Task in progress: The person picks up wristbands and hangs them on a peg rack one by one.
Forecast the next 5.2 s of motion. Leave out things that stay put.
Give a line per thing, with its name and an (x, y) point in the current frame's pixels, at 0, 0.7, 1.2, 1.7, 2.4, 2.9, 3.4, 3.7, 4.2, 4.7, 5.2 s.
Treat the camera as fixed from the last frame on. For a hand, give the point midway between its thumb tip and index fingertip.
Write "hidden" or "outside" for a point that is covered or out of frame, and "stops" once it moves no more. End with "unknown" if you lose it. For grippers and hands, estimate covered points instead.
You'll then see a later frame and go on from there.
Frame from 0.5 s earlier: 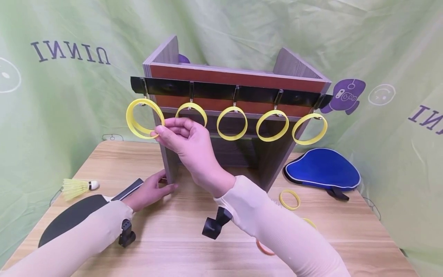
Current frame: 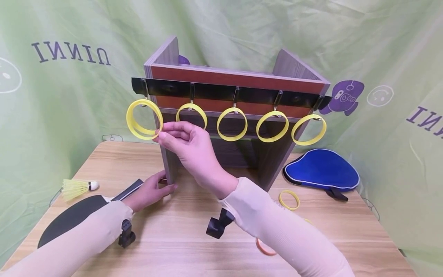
orange wristband: (267, 245) (267, 245) (267, 245) (267, 245) (267, 241) (267, 243) (261, 248) (248, 235) (226, 200) (208, 160) (192, 124)
right hand: (158, 132) (187, 161) (237, 187) (273, 217) (279, 241) (278, 240) (271, 240) (260, 230) (243, 195) (228, 155) (215, 127)

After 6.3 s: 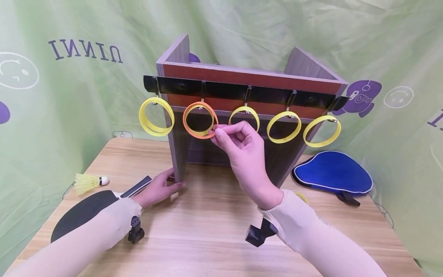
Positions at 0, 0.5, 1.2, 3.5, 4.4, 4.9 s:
yellow wristband: (316, 232) (316, 232) (316, 232) hidden (258, 159) (248, 124)
right hand: (218, 133) (224, 139) (276, 185) unknown

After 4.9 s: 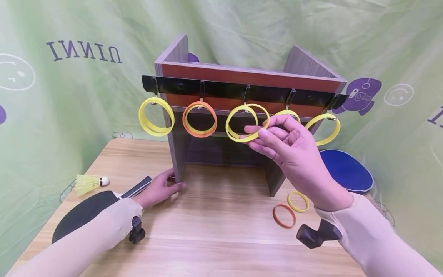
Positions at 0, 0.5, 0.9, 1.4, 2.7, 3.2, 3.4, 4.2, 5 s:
orange wristband: (284, 216) (284, 216) (284, 216) (284, 216) (284, 216) (283, 220) (285, 220) (283, 190) (294, 129)
right hand: (263, 132) (255, 128) (252, 135) (249, 150) (297, 224) (297, 224) (299, 225) (300, 192) (318, 133)

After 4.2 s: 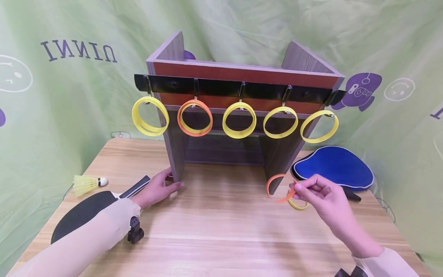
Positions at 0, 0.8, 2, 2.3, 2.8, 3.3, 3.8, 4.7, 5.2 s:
orange wristband: (281, 189) (291, 127) (279, 123) stops
yellow wristband: (298, 200) (298, 200) (298, 200) (298, 200) (298, 200) (298, 200) (298, 200) (326, 170) (344, 153)
right hand: (298, 190) (316, 130) (294, 134) (302, 143) (312, 171) (312, 193) (308, 203) (339, 172) (361, 147)

